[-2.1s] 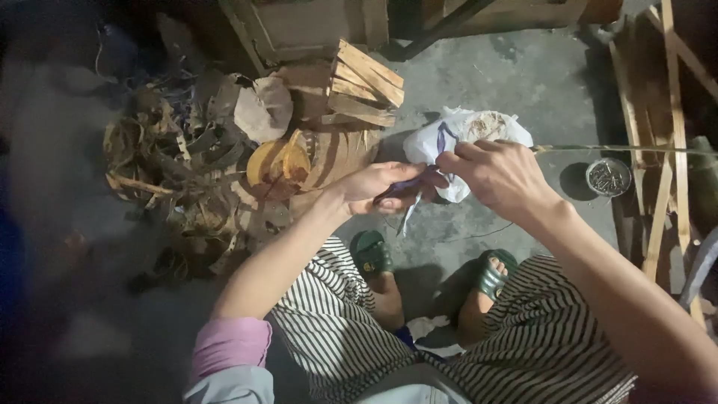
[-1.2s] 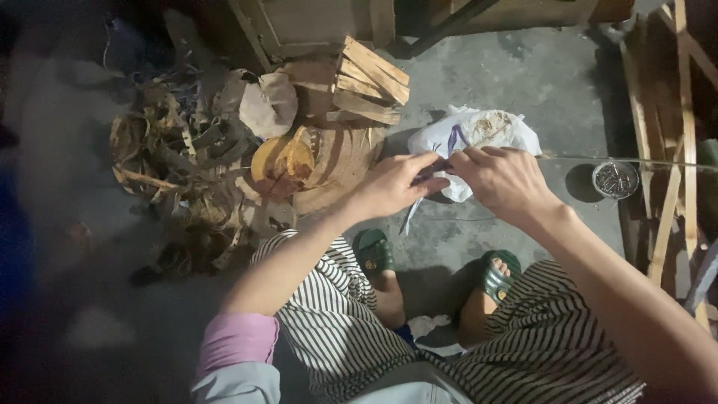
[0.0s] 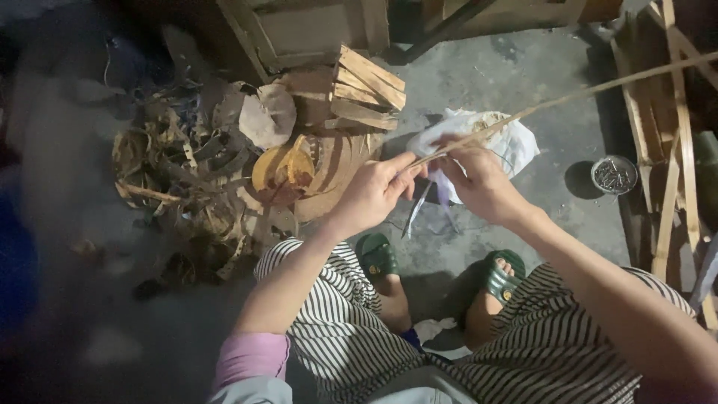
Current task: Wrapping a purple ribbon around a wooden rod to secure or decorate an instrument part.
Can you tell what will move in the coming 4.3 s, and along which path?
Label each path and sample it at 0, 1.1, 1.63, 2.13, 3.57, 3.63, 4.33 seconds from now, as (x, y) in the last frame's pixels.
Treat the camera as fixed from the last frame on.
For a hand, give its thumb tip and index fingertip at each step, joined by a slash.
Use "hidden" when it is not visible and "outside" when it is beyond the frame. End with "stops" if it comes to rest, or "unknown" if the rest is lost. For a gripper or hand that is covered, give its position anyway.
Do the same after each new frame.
long thin bamboo rod: (555, 102) (533, 127) (548, 160) (501, 61) (500, 190) (552, 183) (552, 166)
purple ribbon: (442, 183) (463, 167) (489, 143) (483, 147) (452, 172) (445, 176) (435, 170)
left hand: (418, 168)/(421, 183) (392, 166)/(405, 144) (418, 181)/(417, 167) (387, 140)/(382, 112) (413, 203)/(413, 189) (412, 199)/(412, 183) (409, 199)/(416, 183)
right hand: (434, 155)/(431, 159) (497, 175)/(478, 184) (540, 149)/(494, 135) (496, 177)/(482, 193) (506, 169)/(495, 150) (468, 203)/(458, 177) (441, 184)/(448, 178)

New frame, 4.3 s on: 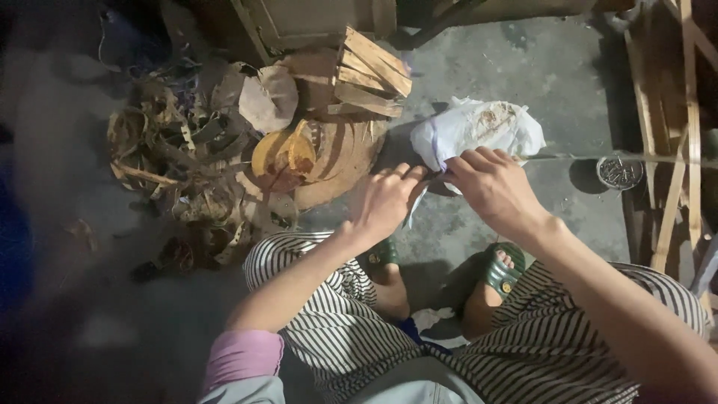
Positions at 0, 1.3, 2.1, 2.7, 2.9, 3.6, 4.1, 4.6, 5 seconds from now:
long thin bamboo rod: (561, 157) (553, 179) (554, 183) (559, 185) (552, 184) (546, 198) (555, 168) (551, 170) (537, 172)
purple ribbon: (439, 159) (440, 165) (456, 160) (489, 171) (455, 144) (425, 196) (446, 162) (427, 141) (406, 160)
left hand: (412, 189)/(419, 173) (425, 195)/(431, 201) (445, 205)/(447, 175) (445, 182)/(448, 185) (434, 159)/(432, 169) (435, 197)/(433, 216) (385, 140)/(390, 136) (447, 171)/(441, 175) (437, 183)/(439, 182)
right hand: (446, 174)/(452, 168) (451, 190)/(455, 198) (447, 191)/(466, 196) (450, 193)/(457, 204) (445, 202)/(446, 214) (451, 198)/(438, 179) (471, 157)/(463, 156) (466, 145)/(451, 139) (452, 166)/(450, 168)

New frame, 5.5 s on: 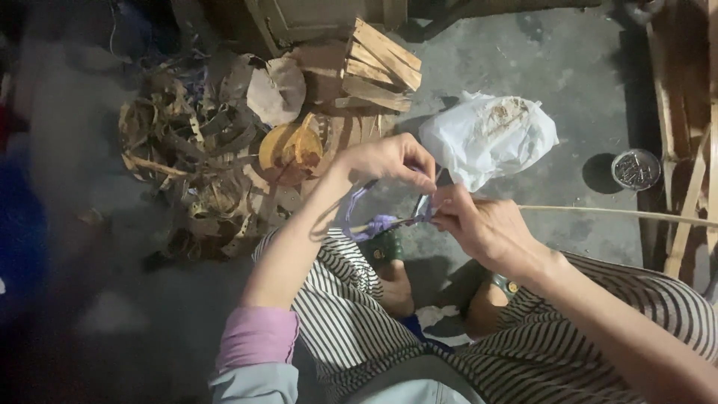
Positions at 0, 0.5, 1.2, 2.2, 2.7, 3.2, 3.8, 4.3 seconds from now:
long thin bamboo rod: (533, 208) (553, 195) (568, 183) (576, 193) (572, 190) (583, 92) (581, 115) (568, 97)
purple ribbon: (393, 219) (410, 161) (451, 131) (414, 152) (463, 182) (414, 104) (429, 158) (429, 171)
left hand: (433, 190)/(430, 190) (389, 160)/(402, 140) (396, 154)/(401, 143) (456, 180)/(478, 163) (445, 179)/(469, 166) (433, 152)/(437, 139) (432, 168)/(437, 136) (429, 179)/(433, 165)
right hand: (438, 218)/(441, 202) (470, 188)/(465, 188) (491, 170)/(477, 172) (471, 178)/(479, 195) (469, 183)/(471, 183) (449, 183)/(468, 122) (446, 154)/(450, 184) (438, 167)/(449, 193)

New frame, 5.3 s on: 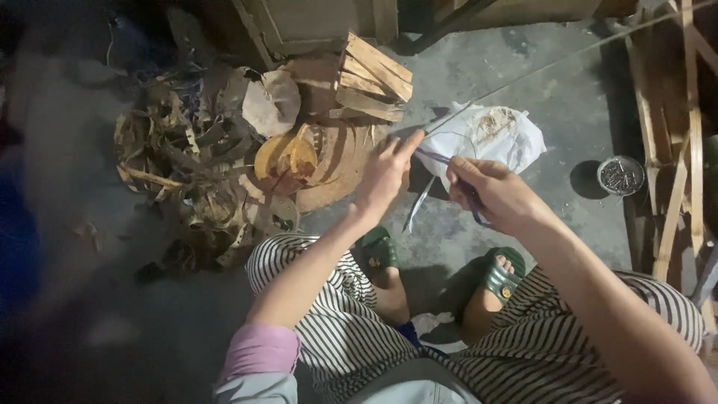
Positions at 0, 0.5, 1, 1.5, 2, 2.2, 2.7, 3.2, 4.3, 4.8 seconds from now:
long thin bamboo rod: (538, 71) (557, 125) (555, 91) (555, 89) (560, 106) (560, 100) (557, 103) (557, 103) (555, 128) (556, 124)
purple ribbon: (449, 164) (473, 164) (458, 162) (458, 159) (462, 159) (460, 160) (466, 158) (461, 160) (456, 157) (457, 153)
left hand: (404, 158)/(422, 130) (411, 185)/(435, 154) (407, 171)/(429, 142) (412, 168)/(433, 142) (419, 172)/(441, 147) (425, 171)/(443, 151) (449, 169)/(451, 153) (431, 159)/(454, 142) (432, 156)/(446, 144) (429, 150)/(443, 133)
right hand: (455, 156)/(452, 187) (475, 171)/(476, 143) (468, 145)/(470, 127) (476, 141)/(478, 113) (481, 138)/(478, 135) (482, 134)/(479, 139) (481, 137)/(474, 140) (474, 139)/(472, 138) (464, 138)/(467, 136) (473, 134)/(474, 130)

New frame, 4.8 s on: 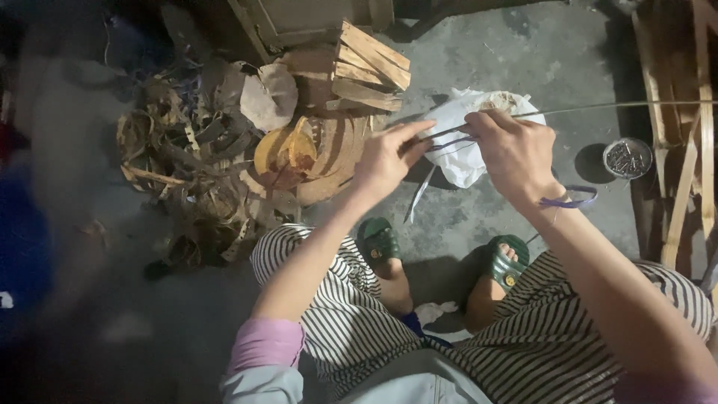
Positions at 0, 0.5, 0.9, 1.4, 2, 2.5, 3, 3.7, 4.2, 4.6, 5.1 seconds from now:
long thin bamboo rod: (555, 110) (554, 116) (543, 108) (543, 148) (543, 186) (538, 197) (533, 70) (502, 59) (548, 110) (542, 114) (542, 151)
purple ribbon: (454, 143) (453, 146) (461, 149) (467, 158) (475, 178) (470, 188) (436, 136) (434, 158) (467, 143) (468, 148) (461, 151)
left hand: (426, 141)/(439, 123) (424, 162)/(438, 135) (415, 159)/(437, 133) (440, 181)/(449, 156) (437, 186)/(470, 175) (444, 197)/(462, 188) (420, 145)/(422, 143) (405, 143)/(404, 134) (429, 172)/(435, 152) (431, 149)/(442, 170) (421, 156)/(416, 168)
right hand: (470, 123)/(471, 119) (473, 135)/(471, 130) (462, 157)/(459, 136) (479, 147)/(491, 151) (473, 175)/(477, 179) (467, 187)/(470, 183) (450, 183)/(437, 165) (447, 174)/(462, 190) (497, 120)/(505, 144) (498, 101)/(504, 125) (491, 124)/(479, 150)

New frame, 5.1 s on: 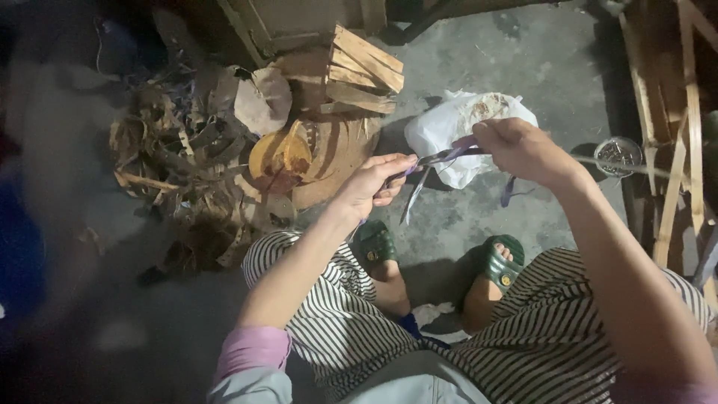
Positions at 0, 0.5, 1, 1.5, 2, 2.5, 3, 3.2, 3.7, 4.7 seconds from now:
long thin bamboo rod: (533, 151) (527, 165) (529, 170) (537, 159) (554, 158) (546, 169) (521, 180) (521, 179) (526, 179) (549, 126)
purple ribbon: (454, 153) (454, 155) (453, 160) (456, 162) (454, 169) (446, 162) (443, 161) (445, 156) (452, 161) (459, 152)
left hand: (415, 158)/(410, 170) (411, 159)/(408, 169) (409, 161)/(407, 170) (419, 167)/(416, 173) (427, 168)/(430, 182) (447, 151)/(438, 180) (432, 155)/(427, 183) (433, 158)/(429, 182) (441, 181)/(440, 171) (431, 173)/(433, 179)
right hand: (483, 126)/(471, 151) (480, 129)/(475, 157) (480, 134)/(471, 167) (484, 133)/(501, 161) (468, 143)/(492, 164) (459, 139)/(475, 170) (455, 134)/(460, 167) (458, 132)/(461, 163) (460, 130)/(465, 163) (484, 144)/(493, 132)

